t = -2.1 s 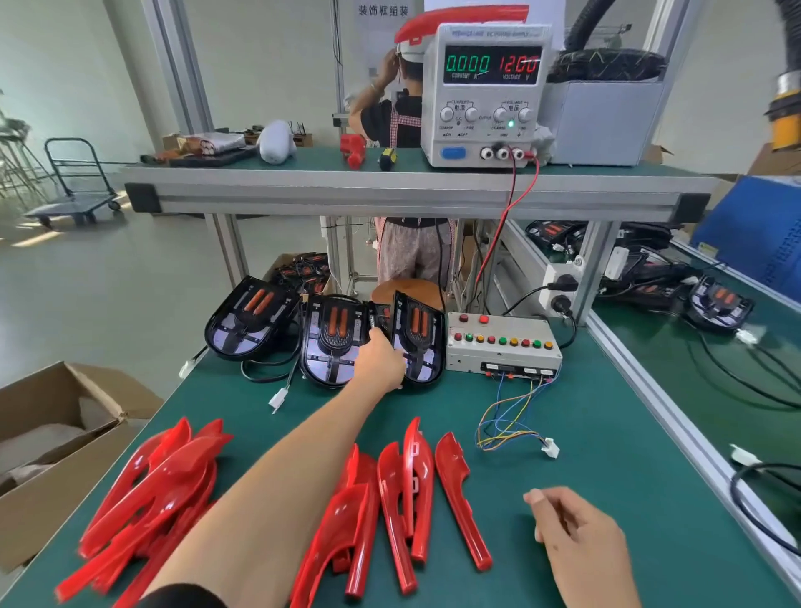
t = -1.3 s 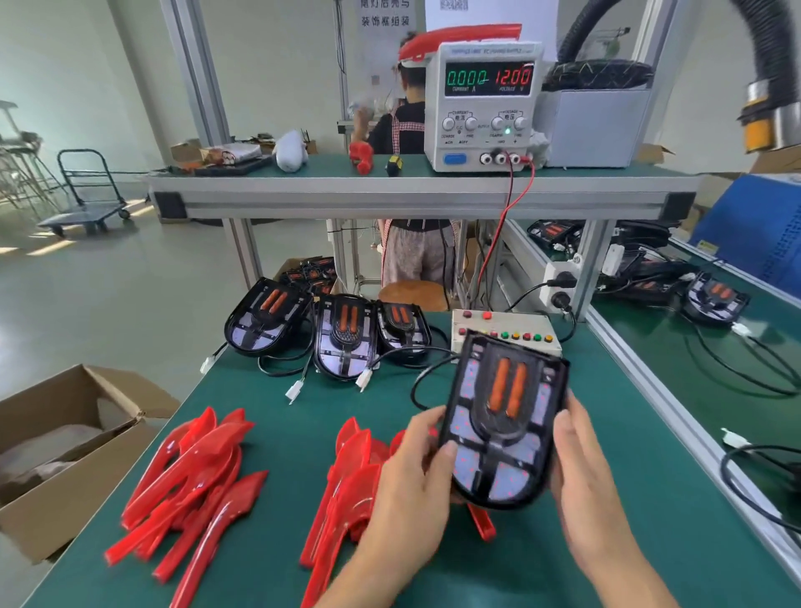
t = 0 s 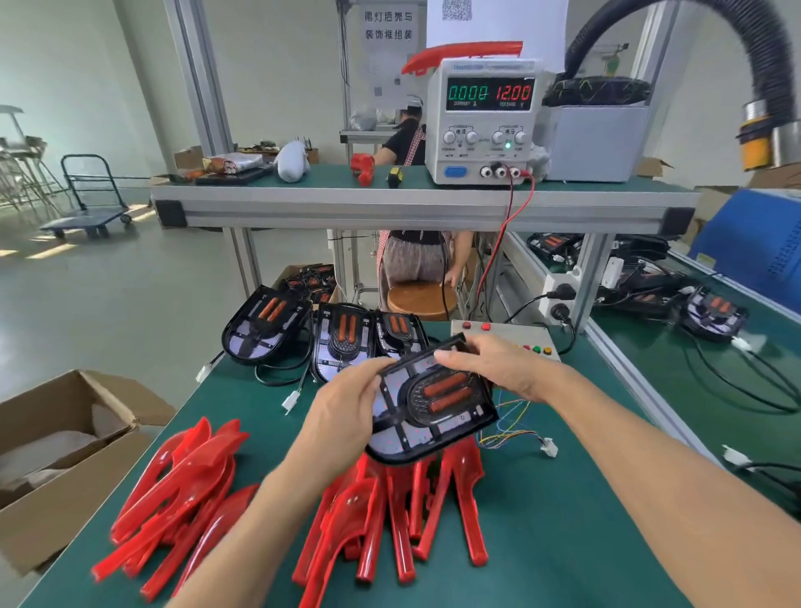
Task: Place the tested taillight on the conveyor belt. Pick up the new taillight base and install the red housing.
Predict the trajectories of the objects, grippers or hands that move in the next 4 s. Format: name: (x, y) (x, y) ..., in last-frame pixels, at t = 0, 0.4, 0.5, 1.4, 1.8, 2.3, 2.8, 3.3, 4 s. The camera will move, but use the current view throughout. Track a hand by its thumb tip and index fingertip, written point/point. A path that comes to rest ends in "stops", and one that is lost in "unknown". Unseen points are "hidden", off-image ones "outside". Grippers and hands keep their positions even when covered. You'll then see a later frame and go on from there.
black taillight base with cable: (428, 401) (477, 394) (493, 393) (581, 538) (567, 546) (565, 554) (566, 555) (563, 555) (556, 551)
red curved housing piece: (468, 495) (468, 495) (468, 495) (468, 495) (468, 495) (468, 495) (527, 537) (613, 538) (681, 553)
left hand: (373, 379)/(392, 363) (420, 340)/(444, 326) (431, 327)/(444, 307) (536, 484)/(555, 511) (486, 486)/(482, 502) (470, 481)/(451, 465) (480, 478)/(454, 476) (489, 469)/(455, 497) (513, 449)/(519, 470)
right hand: (428, 354)/(434, 368) (503, 348)/(481, 342) (527, 351)/(506, 340) (604, 555)/(596, 592) (586, 568)/(590, 586) (608, 578)/(593, 559) (606, 576)/(595, 567) (630, 577)/(631, 540) (602, 540)/(644, 590)

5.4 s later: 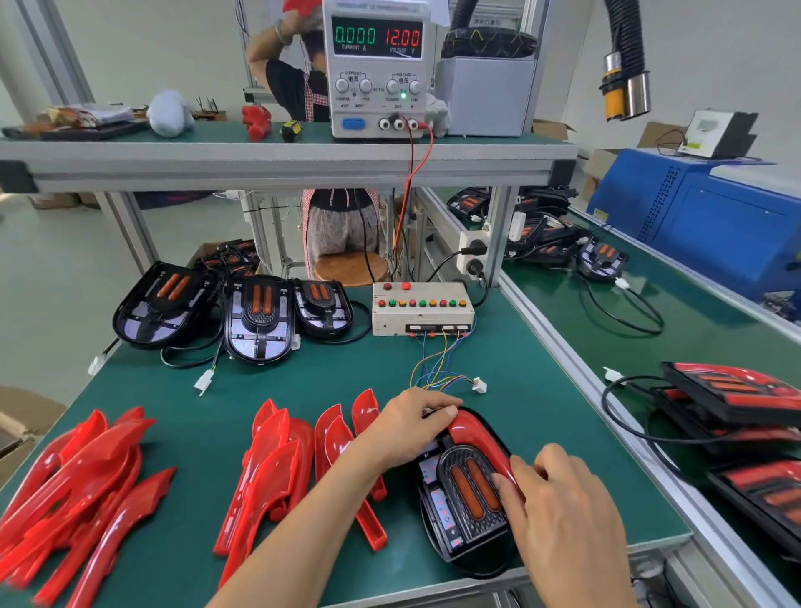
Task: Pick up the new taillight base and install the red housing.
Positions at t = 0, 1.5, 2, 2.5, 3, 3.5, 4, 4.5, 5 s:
left hand: (452, 405)/(461, 402) (469, 400)/(457, 403) (472, 403)/(456, 402) (452, 405)/(463, 406) (461, 409)/(464, 401) (454, 404)/(466, 407) stops
right hand: (504, 473)/(527, 491) (519, 488)/(510, 474) (528, 487)/(510, 464) (527, 490)/(507, 472) (518, 475)/(506, 456) (451, 391)/(443, 410) (448, 396)/(450, 413) (489, 404)/(473, 417) (514, 464)/(497, 455)

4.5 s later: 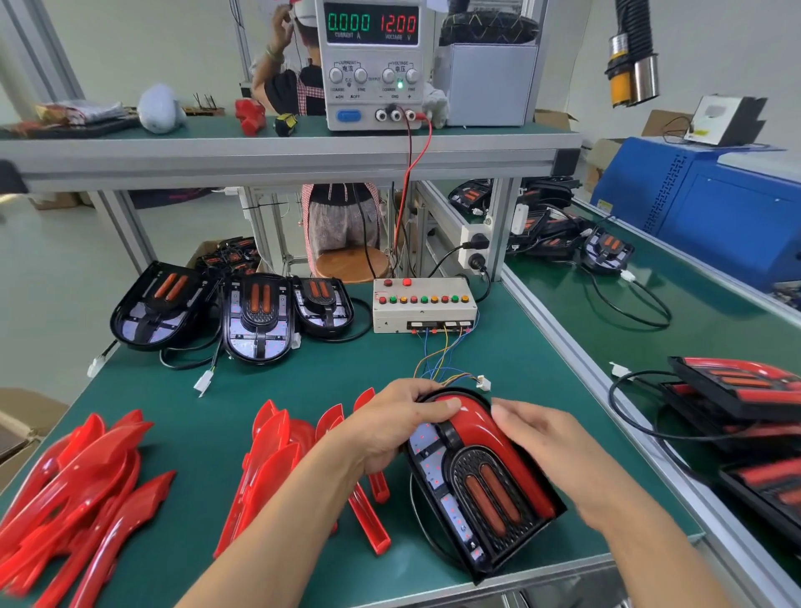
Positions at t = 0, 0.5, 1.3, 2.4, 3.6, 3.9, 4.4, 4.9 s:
black taillight base with cable: (481, 483) (480, 479) hidden (480, 472) (491, 454) (475, 425) (480, 429) (477, 433)
red curved housing piece: (503, 446) (499, 441) hidden (495, 435) (513, 421) (496, 392) (502, 398) (498, 402)
red curved housing piece: (125, 527) (125, 527) (117, 519) (426, 454) (456, 454) (444, 439) stops
left hand: (458, 407)/(463, 403) (459, 404)/(465, 402) (117, 514)/(103, 518) (429, 447)/(400, 408) (460, 432)/(439, 424) (441, 416)/(425, 409) (448, 423)/(429, 411) (421, 391)/(436, 401)
right hand: (493, 404)/(477, 417) (520, 465)/(502, 456) unknown

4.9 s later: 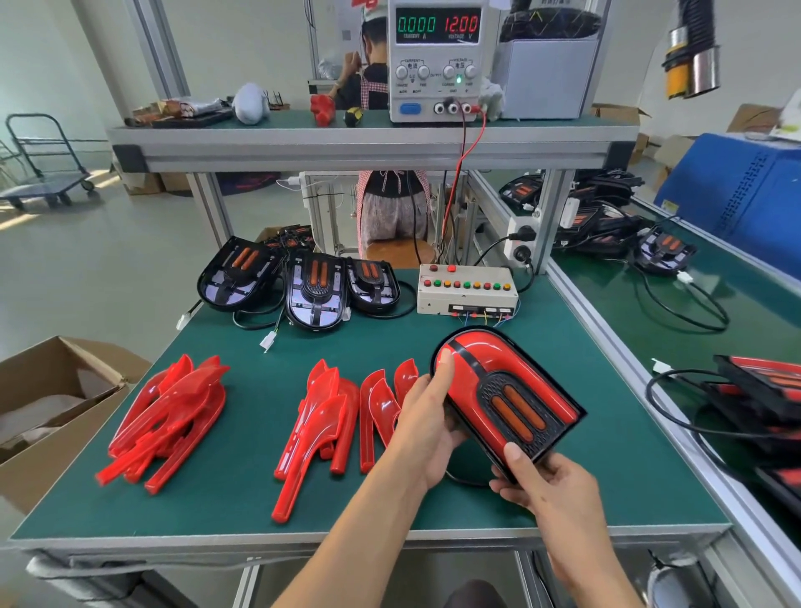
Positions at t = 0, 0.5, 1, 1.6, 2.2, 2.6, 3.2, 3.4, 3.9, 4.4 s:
red curved housing piece: (528, 372) (526, 375) (525, 372) (522, 374) (519, 378) (519, 377) (499, 354) (538, 414) (541, 418) (547, 425)
left hand: (457, 355)/(470, 370) (463, 359)/(473, 369) (449, 357)/(470, 372) (446, 365)/(466, 372) (443, 355)/(469, 369) (454, 361)/(467, 372) (452, 367)/(463, 362) (453, 365)/(462, 358) (455, 363)/(463, 356) (470, 368)/(473, 363)
right hand: (509, 450)/(503, 453) (505, 458)/(502, 460) (505, 455)/(498, 460) (502, 457)/(496, 458) (497, 454)/(495, 461) (495, 452)/(493, 464) (465, 346)/(482, 320) (446, 349)/(454, 345) (445, 346)/(458, 345) (462, 354)/(473, 338)

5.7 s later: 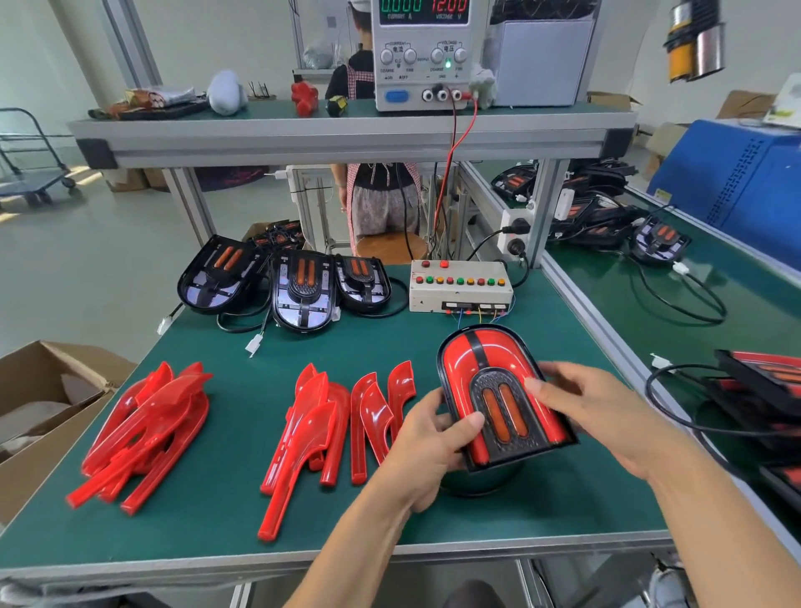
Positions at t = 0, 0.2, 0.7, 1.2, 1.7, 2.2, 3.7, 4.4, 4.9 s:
black taillight base with cable: (503, 399) (507, 403) (528, 406) (572, 413) (609, 403) (617, 400) (542, 382) stops
red curved housing piece: (529, 380) (533, 382) (555, 391) (596, 400) (636, 396) (637, 395) hidden hidden hidden
red curved housing piece: (464, 395) (471, 399) (494, 399) (543, 404) (584, 376) (605, 368) (530, 385) stops
white test connector with colored wires: hidden hidden hidden (513, 361) (513, 361) (513, 361) (513, 361) (515, 353) (506, 340)
left hand: (484, 415)/(476, 393) (492, 422)/(483, 397) (509, 412)/(514, 406) (509, 417)/(503, 381) (465, 413)/(465, 394) (595, 509)/(566, 474) (549, 428)/(538, 431) (510, 352)/(511, 344) (498, 340)/(506, 329)
right hand: (529, 383)/(520, 368) (532, 404)/(522, 406) (554, 422)/(542, 422) (601, 438)/(576, 437) (629, 422)/(615, 426) (639, 411)/(611, 415) (542, 356)/(537, 362) (548, 354)/(543, 363) (529, 348)/(524, 364)

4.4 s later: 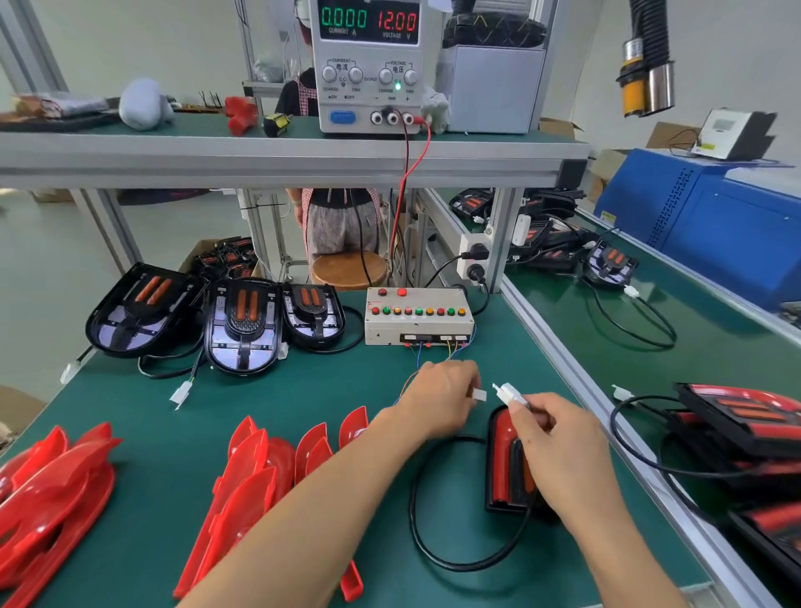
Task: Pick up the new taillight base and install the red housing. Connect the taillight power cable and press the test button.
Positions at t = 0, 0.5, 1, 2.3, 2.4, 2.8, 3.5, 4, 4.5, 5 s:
black taillight base with cable: (516, 461) (516, 461) (516, 461) (516, 461) (516, 461) (516, 461) (516, 461) (516, 461) (534, 464) (538, 461)
white test connector with colored wires: (478, 395) (469, 386) (468, 387) (474, 390) (474, 390) (471, 400) (470, 402) (459, 413) (481, 430) (493, 431)
left hand: (473, 393)/(474, 383) (460, 385)/(469, 373) (459, 384)/(468, 372) (464, 397)/(484, 360) (464, 399)/(480, 366) (471, 405)/(463, 394) (472, 401)/(455, 394) (454, 411)/(447, 400) (451, 371)/(442, 387) (484, 394)/(481, 413)
right hand: (514, 402)/(509, 413) (493, 395)/(488, 413) (491, 395)/(488, 414) (493, 397)/(491, 419) (494, 396)/(492, 418) (485, 401)/(490, 433) (487, 403)/(480, 424) (586, 424)/(583, 441) (559, 484)/(557, 513) (562, 490)/(561, 492)

